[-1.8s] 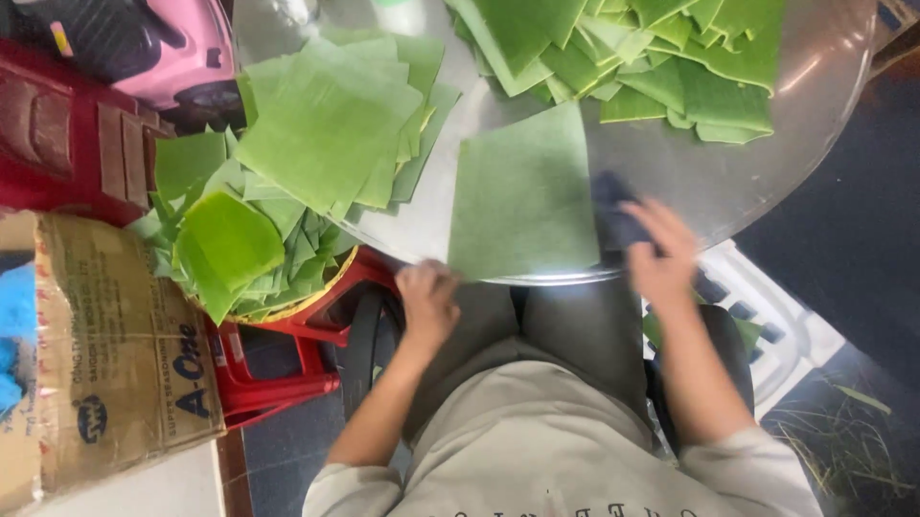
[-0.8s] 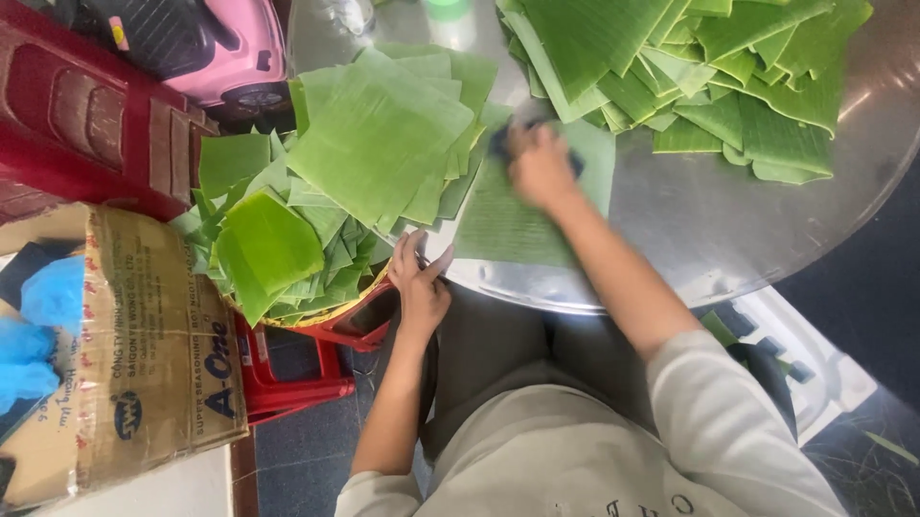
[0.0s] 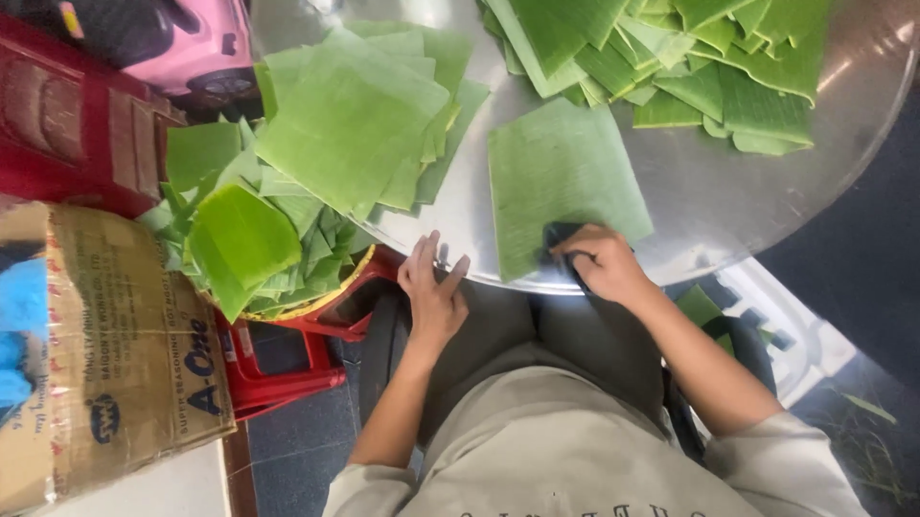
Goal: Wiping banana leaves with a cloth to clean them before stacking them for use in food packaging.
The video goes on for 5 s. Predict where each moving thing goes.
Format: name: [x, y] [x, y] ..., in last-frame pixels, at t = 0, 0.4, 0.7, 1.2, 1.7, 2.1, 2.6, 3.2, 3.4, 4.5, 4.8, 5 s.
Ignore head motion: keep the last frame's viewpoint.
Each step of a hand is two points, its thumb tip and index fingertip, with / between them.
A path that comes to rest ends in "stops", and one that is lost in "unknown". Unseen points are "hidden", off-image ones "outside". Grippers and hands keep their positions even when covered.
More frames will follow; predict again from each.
dark blue cloth: [568, 247] [527, 252] [528, 258] [522, 196] [525, 138] [517, 157] [524, 165] [555, 148] [563, 136] [541, 168] [579, 144] [562, 151]
square banana leaf piece: [561, 180] [566, 177] [569, 178] [566, 181] [566, 191] [563, 199] [556, 200] [545, 203] [544, 205] [550, 201] stops
left hand: [447, 287]/[471, 257] [493, 290]/[490, 282] [506, 282]/[487, 241] [509, 279]/[475, 204] [507, 286]/[493, 223] [498, 242]/[495, 198] [484, 237]/[495, 172] [484, 239]/[497, 150] [482, 241]/[495, 149] [485, 216]/[495, 147] stops
right hand: [574, 248]/[553, 252] [507, 287]/[501, 272] [508, 268]/[507, 252] [495, 195]/[501, 184] [498, 126]/[501, 116] [492, 162]/[488, 157] [504, 141]/[512, 140] [528, 157]/[524, 145] [544, 152]/[539, 128] [532, 189]/[525, 164] [543, 173]/[542, 142] [559, 186]/[549, 158]

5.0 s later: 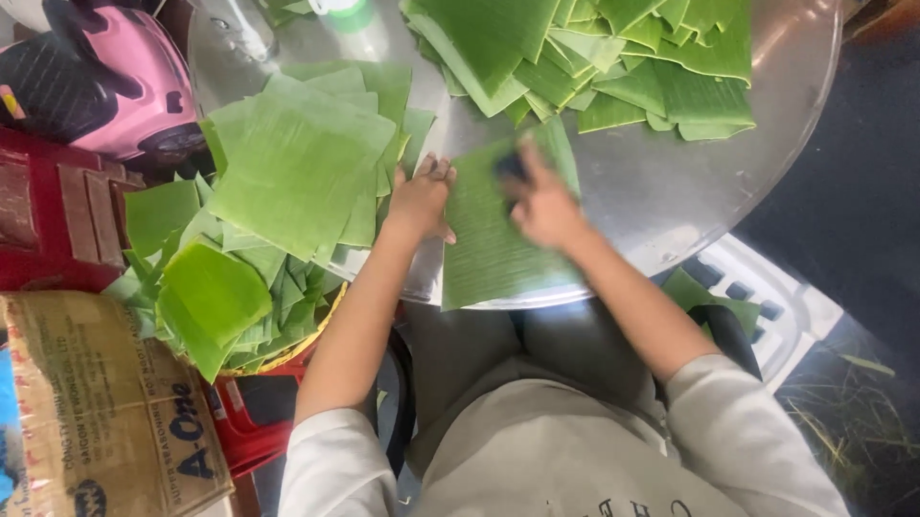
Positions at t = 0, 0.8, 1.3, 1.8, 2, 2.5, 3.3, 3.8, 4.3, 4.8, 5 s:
dark blue cloth: [517, 172] [502, 249] [558, 208] [502, 187] [537, 151] [524, 142] [552, 207] [494, 186] [529, 134] [568, 256] [590, 277]
square banana leaf piece: [509, 218] [519, 209] [517, 207] [516, 208] [507, 213] [506, 214] [501, 201] [507, 201] [497, 201] [507, 190] [466, 162]
left hand: [450, 246]/[451, 177] [453, 244]/[451, 174] [459, 244]/[448, 174] [499, 287]/[463, 204] [501, 291]/[462, 208] [499, 292]/[463, 208] [490, 266]/[459, 202] [444, 197]/[441, 169] [440, 197]/[431, 176] [429, 157]/[434, 151] [376, 156]/[382, 153]
right hand: [520, 207]/[506, 181] [499, 280]/[478, 249] [535, 244]/[524, 199] [490, 218]/[475, 195] [513, 175]/[506, 150] [510, 165]/[494, 143] [553, 223]/[528, 210] [479, 214]/[461, 195] [517, 158]/[508, 132] [575, 277]/[550, 269] [591, 274]/[569, 262]

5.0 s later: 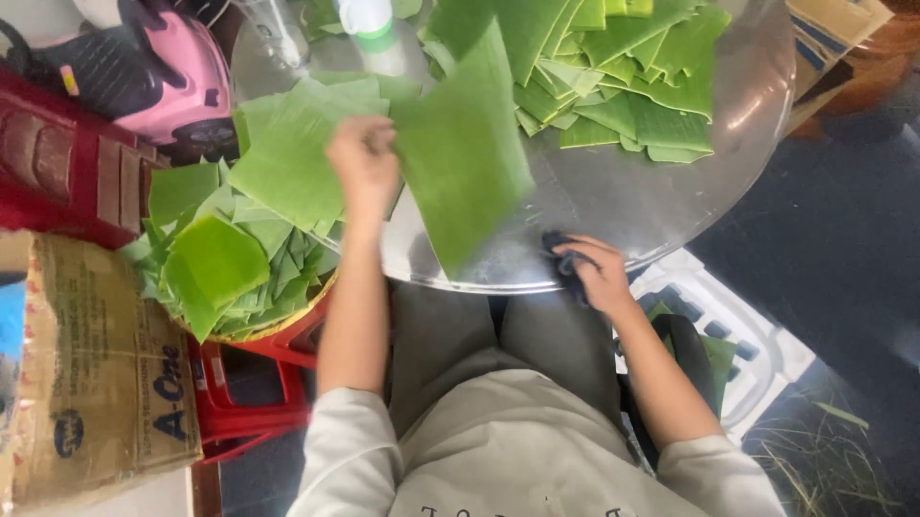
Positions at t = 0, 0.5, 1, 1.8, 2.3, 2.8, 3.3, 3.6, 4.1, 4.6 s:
dark blue cloth: [566, 264] [523, 150] [495, 226] [690, 276] [777, 251] [720, 196] [563, 207] [551, 214] [549, 241] [529, 240]
square banana leaf piece: [463, 151] [307, 113] [313, 141] stops
left hand: [384, 133]/[390, 130] [196, 142]/[189, 135] [298, 200]/[275, 189] [638, 259]/[630, 224] [710, 191]/[709, 190] [587, 86]/[593, 76] [452, 126]/[459, 115] [457, 188]/[467, 173] [458, 261]/[469, 253] [479, 243]/[466, 226]
right hand: [567, 261]/[548, 250] [499, 163]/[500, 149] [474, 245]/[469, 237] [703, 259]/[674, 255] [858, 275]/[849, 267] [858, 193]/[854, 221] [688, 125]/[701, 143] [626, 168]/[641, 168] [644, 239]/[655, 226] [574, 210]/[585, 202]

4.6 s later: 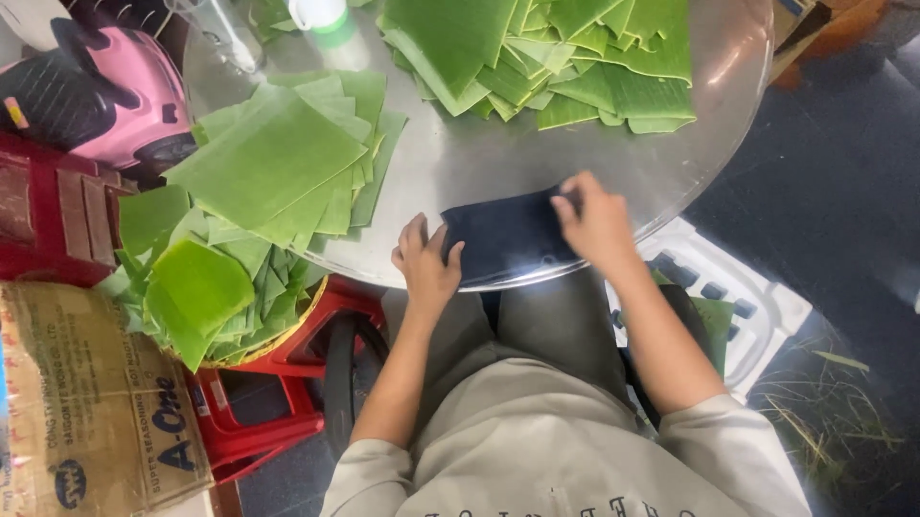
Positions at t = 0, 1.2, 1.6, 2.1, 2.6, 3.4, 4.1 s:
dark blue cloth: [510, 237] [568, 232] [667, 190] [471, 182] [420, 212] [530, 261] [491, 153]
square banana leaf piece: [448, 34] [465, 0] [471, 149] [495, 192] [506, 196] [501, 193] [491, 218]
left hand: [460, 244]/[444, 228] [482, 79]/[482, 62] [437, 255]/[444, 238] [420, 259]/[420, 243] [406, 267]/[407, 256] [451, 239]/[394, 222] [446, 257]/[398, 223]
right hand: [553, 202]/[563, 192] [608, 202]/[591, 202] [675, 182]/[689, 161] [459, 194]/[450, 169] [404, 229]/[393, 205] [530, 259]/[532, 267] [458, 164]/[463, 141]

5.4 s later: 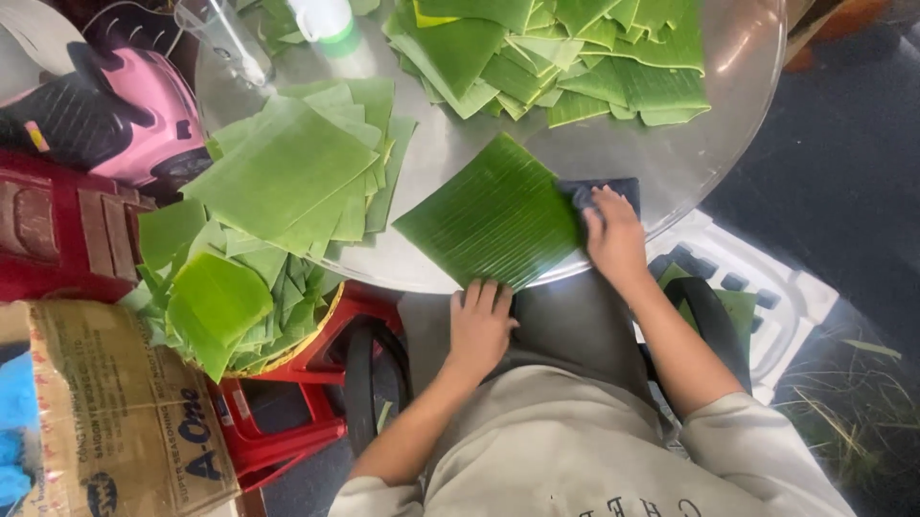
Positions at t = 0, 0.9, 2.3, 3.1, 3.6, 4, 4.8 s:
dark blue cloth: [601, 204] [516, 161] [437, 197] [510, 152] [495, 154] [484, 229] [485, 163]
square banana leaf piece: [492, 218] [502, 220] [512, 198] [501, 205] [514, 187] [507, 182] [505, 191]
left hand: [507, 318]/[503, 286] [424, 221]/[418, 207] [428, 220]/[418, 196] [427, 220]/[415, 194] [431, 220]/[448, 183] [424, 216]/[447, 176] [459, 253]/[428, 184]
right hand: [590, 208]/[595, 193] [510, 170]/[518, 154] [432, 200]/[429, 182] [471, 158]/[471, 151] [467, 163]/[466, 150] [457, 249]/[451, 242] [461, 185]/[450, 170]

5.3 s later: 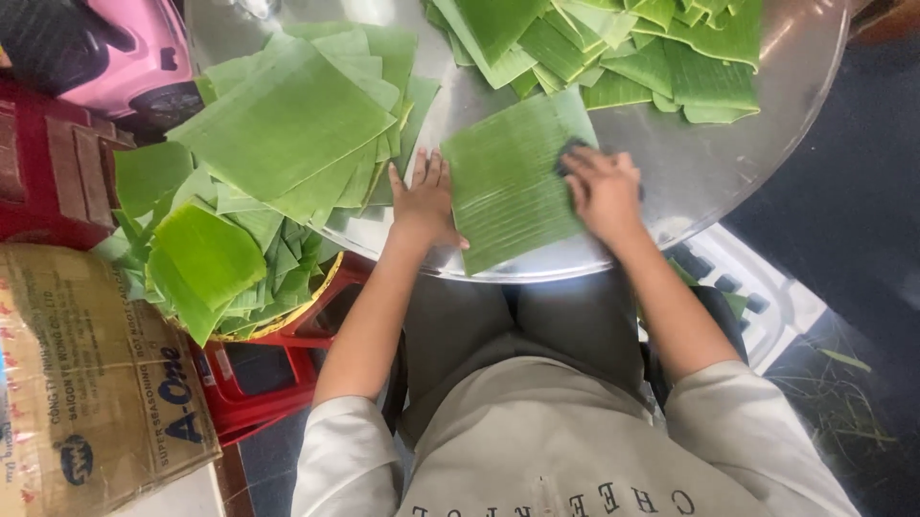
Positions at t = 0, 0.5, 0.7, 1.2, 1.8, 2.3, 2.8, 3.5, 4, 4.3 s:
dark blue cloth: [589, 167] [529, 187] [533, 185] [489, 219] [587, 163] [517, 176] [570, 111] [583, 119] [557, 180] [561, 168]
left hand: [467, 251]/[446, 166] [482, 278]/[452, 189] [482, 276]/[451, 189] [461, 267]/[451, 182] [462, 281]/[452, 184] [492, 259]/[467, 172] [491, 262]/[467, 175] [493, 261]/[463, 176] [493, 260]/[457, 173] [490, 260]/[455, 174]
right hand: [568, 177]/[560, 161] [519, 209]/[509, 185] [521, 210]/[515, 194] [487, 240]/[476, 223] [573, 175]/[570, 158] [514, 192]/[501, 170] [553, 130]/[548, 117] [558, 126]/[558, 114] [547, 184]/[548, 171] [547, 183]/[543, 166]

